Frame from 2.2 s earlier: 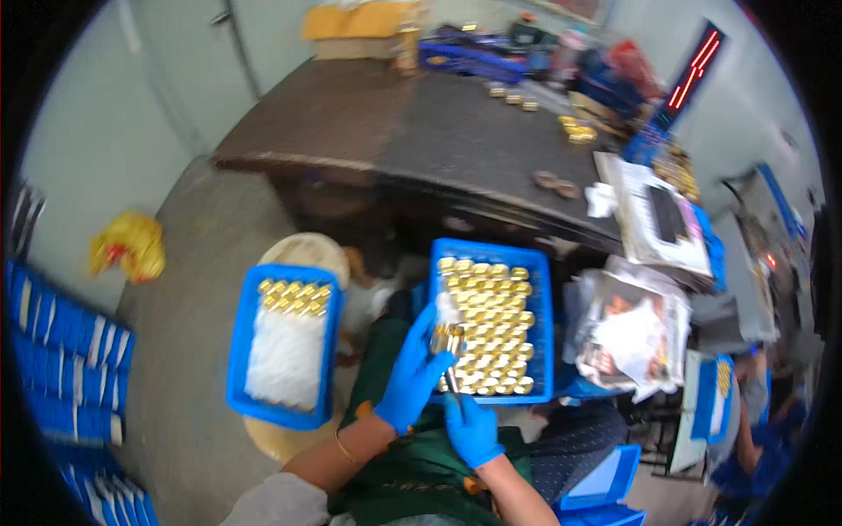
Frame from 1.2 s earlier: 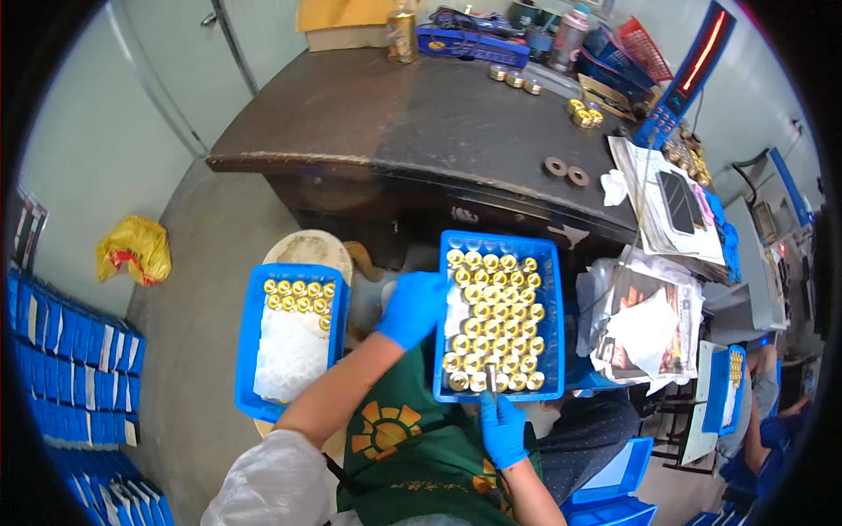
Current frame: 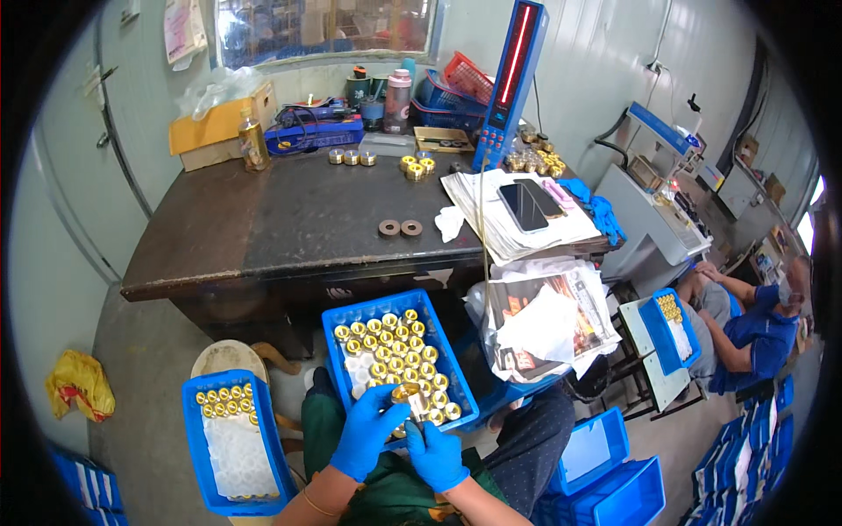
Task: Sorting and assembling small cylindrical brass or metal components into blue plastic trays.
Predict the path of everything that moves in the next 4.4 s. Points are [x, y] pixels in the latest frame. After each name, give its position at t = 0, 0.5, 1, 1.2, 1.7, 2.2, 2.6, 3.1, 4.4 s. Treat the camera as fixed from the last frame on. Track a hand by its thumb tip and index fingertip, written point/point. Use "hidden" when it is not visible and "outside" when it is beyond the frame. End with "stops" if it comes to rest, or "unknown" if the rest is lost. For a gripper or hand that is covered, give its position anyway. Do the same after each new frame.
metal gauge probe: [416, 412] [397, 424] [378, 435] [397, 428] [403, 428] [405, 440] [404, 411] [409, 420] [396, 430]
brass cylindrical component: [408, 397] [421, 405] [345, 396] [250, 412] [241, 419] stops
brass cylindrical component: hidden hidden hidden hidden hidden [341, 327] [395, 368] [398, 401] [276, 403]
left hand: [407, 410]/[402, 390] [420, 422]/[410, 383] [350, 413]/[327, 381] [262, 415]/[242, 395] [243, 421]/[218, 397] [363, 331]/[352, 314] [398, 377]/[394, 347] [415, 411]/[409, 384] [285, 413]/[268, 393]
right hand: [402, 435]/[410, 433] [406, 436]/[410, 427] [384, 450]/[390, 448] [393, 447]/[397, 446] [400, 444]/[404, 447] [407, 456]/[417, 462] [406, 430]/[407, 436] [399, 432]/[409, 431] [392, 448]/[397, 446]

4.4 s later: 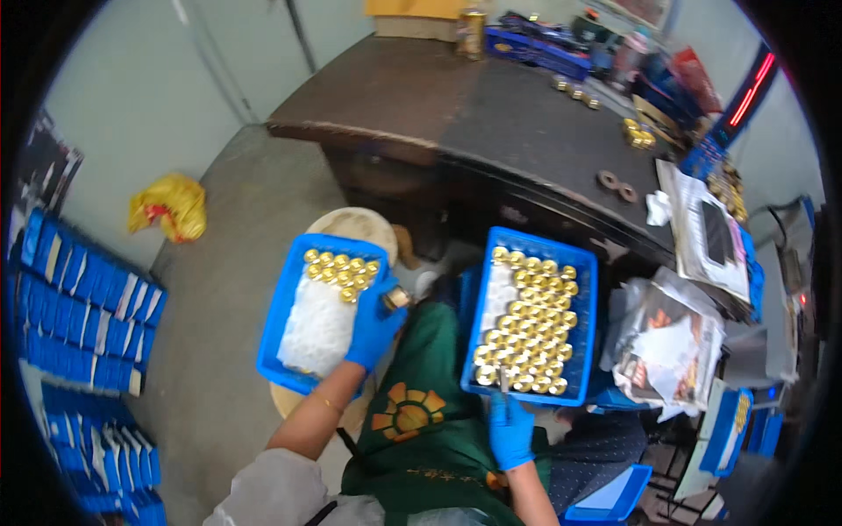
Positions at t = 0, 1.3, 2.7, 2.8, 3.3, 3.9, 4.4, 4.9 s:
metal gauge probe: [504, 381] [523, 391] hidden hidden [486, 377] [508, 382] [496, 382] [521, 368]
brass cylindrical component: [396, 299] [327, 295] stops
brass cylindrical component: hidden [511, 261] [567, 374] [563, 377] [484, 327] [373, 306] [313, 292] [313, 292]
brass cylindrical component: hidden hidden hidden hidden hidden hidden [514, 261] [544, 314]
left hand: [401, 313]/[394, 285] [502, 275]/[504, 269] [560, 394]/[568, 353] [558, 401]/[567, 360] [482, 341]/[471, 301] [312, 285]/[302, 265] [504, 286]/[509, 279] [534, 321]/[536, 306]
right hand: [491, 398]/[494, 397] [511, 405]/[510, 403] [526, 398]/[526, 393] [523, 403]/[524, 395] [483, 396]/[490, 394] [501, 398]/[499, 402] [489, 400]/[492, 400] [513, 387]/[508, 390]

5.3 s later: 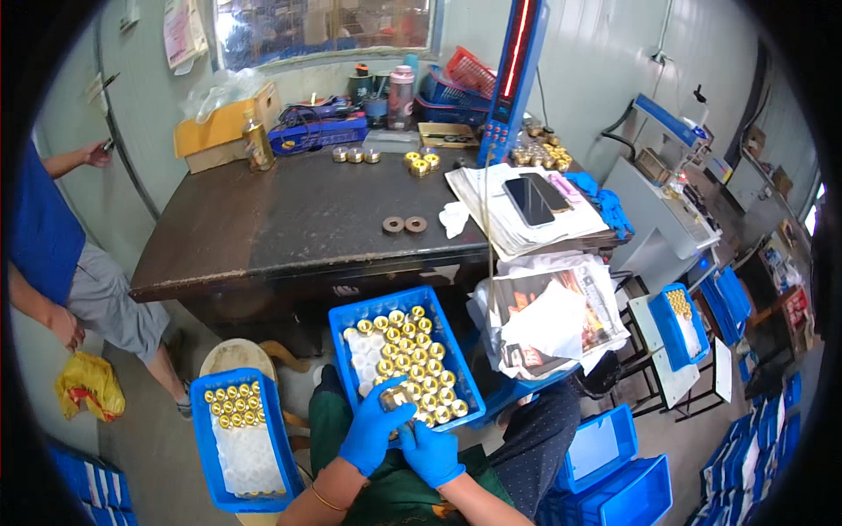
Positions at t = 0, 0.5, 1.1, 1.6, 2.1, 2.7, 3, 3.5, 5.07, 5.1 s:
metal gauge probe: [407, 419] [415, 425] [407, 428] [402, 429] [403, 429] [409, 438] [406, 411] [406, 423] stops
brass cylindrical component: [396, 397] [410, 403] [411, 404] [223, 408] [218, 415] [213, 421] stops
brass cylindrical component: hidden hidden hidden hidden hidden hidden [395, 360] [393, 403] [250, 431] [252, 433]
left hand: [406, 404]/[405, 383] [409, 412]/[413, 393] [410, 422]/[395, 387] [229, 413]/[215, 390] [213, 402]/[203, 389] [373, 327]/[371, 325] [400, 370]/[401, 358] [411, 412]/[398, 383] [262, 430]/[236, 407] [266, 432]/[238, 409]
right hand: [402, 427]/[410, 429] [404, 428]/[407, 421] [402, 436]/[408, 418] [401, 446]/[407, 447] [401, 446]/[408, 448] [410, 453]/[416, 455] [406, 430]/[408, 435] [398, 433]/[412, 440] [406, 442]/[407, 442] [407, 442]/[408, 443]

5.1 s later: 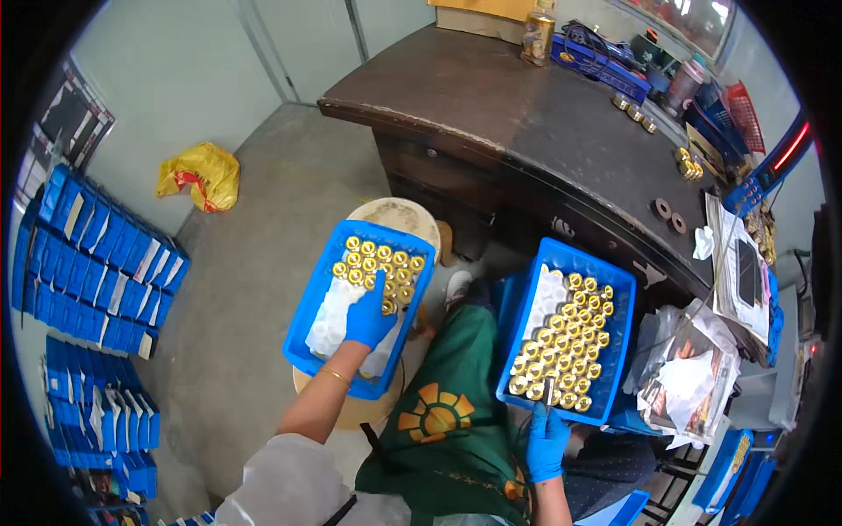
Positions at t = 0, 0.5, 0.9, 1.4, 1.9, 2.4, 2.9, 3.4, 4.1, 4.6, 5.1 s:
metal gauge probe: [549, 392] [554, 398] [542, 413] [582, 381] [582, 394] [560, 390] [538, 386] [555, 398] [543, 396] [565, 401] [569, 387]
brass cylindrical component: hidden hidden [574, 305] [602, 365] [605, 382] [633, 404] [576, 356] [377, 299] stops
brass cylindrical component: hidden hidden hidden hidden hidden hidden hidden hidden hidden [579, 313] [612, 389]
left hand: [396, 310]/[384, 272] [456, 295]/[455, 263] [571, 318]/[557, 309] [587, 365]/[598, 354] [589, 389]/[592, 368] [607, 403]/[615, 370] [565, 369]/[556, 319] [375, 303]/[368, 268] [544, 304]/[561, 273] [567, 320]/[564, 309] [586, 389]/[597, 358]
right hand: [538, 409]/[534, 409] [539, 413]/[539, 411] [530, 426]/[529, 431] [573, 398]/[551, 412] [563, 404]/[565, 406] [577, 413]/[580, 403] [526, 406]/[535, 401] [543, 413]/[539, 414] [533, 413]/[532, 414] [556, 416]/[548, 419] [557, 400]/[564, 389]

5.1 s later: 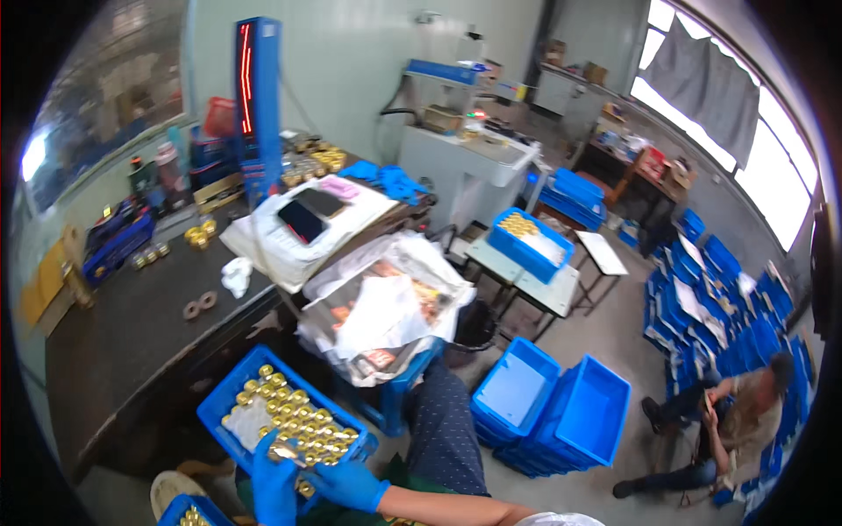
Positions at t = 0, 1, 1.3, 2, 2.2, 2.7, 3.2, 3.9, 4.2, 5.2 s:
metal gauge probe: [304, 462] [308, 488] [309, 495] [317, 474] [302, 487] [313, 460] [315, 465] hidden hidden [311, 484]
brass cylindrical component: [284, 451] [282, 465] [233, 483] outside outside stops
brass cylindrical component: hidden hidden hidden hidden hidden [266, 417] [283, 454] [286, 455] [282, 460] hidden
left hand: [294, 460]/[280, 434] [298, 475]/[263, 449] [248, 487]/[221, 475] outside/[174, 519] [261, 449]/[255, 431] [275, 419]/[272, 412] [301, 453]/[295, 441] [307, 468]/[285, 446] [293, 471]/[268, 446] outside
right hand: [308, 477]/[306, 465] [315, 486]/[311, 469] [320, 508]/[330, 502] [325, 489]/[333, 490] [313, 501]/[319, 499] [321, 475]/[330, 481] [319, 475]/[329, 472] [311, 480]/[312, 471] [314, 484]/[314, 470] [318, 500]/[326, 497]

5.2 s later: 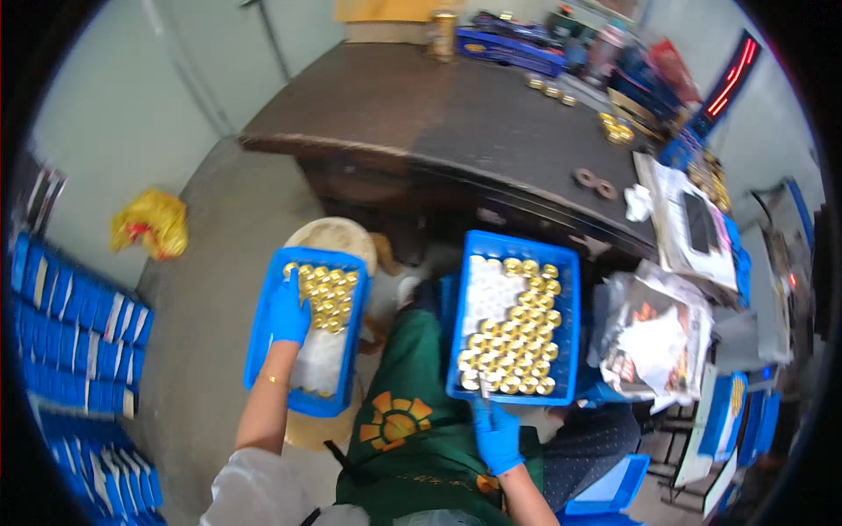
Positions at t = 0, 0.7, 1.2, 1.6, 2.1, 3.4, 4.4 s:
metal gauge probe: [484, 388] [522, 386] [508, 389] hidden hidden [504, 386] [521, 376]
brass cylindrical component: hidden [519, 311] [520, 367] [527, 369] [545, 384] hidden [355, 349]
left hand: [307, 297]/[298, 270] [517, 315]/[512, 305] [529, 378]/[531, 351] [529, 379]/[536, 368] [532, 401]/[534, 361] [354, 332]/[349, 304] [524, 369]/[538, 350]
right hand: [474, 405]/[477, 406] [515, 404]/[507, 407] [502, 395]/[508, 399] [500, 399]/[505, 392] [507, 407]/[516, 393] [493, 403]/[490, 406] [509, 392]/[501, 403]

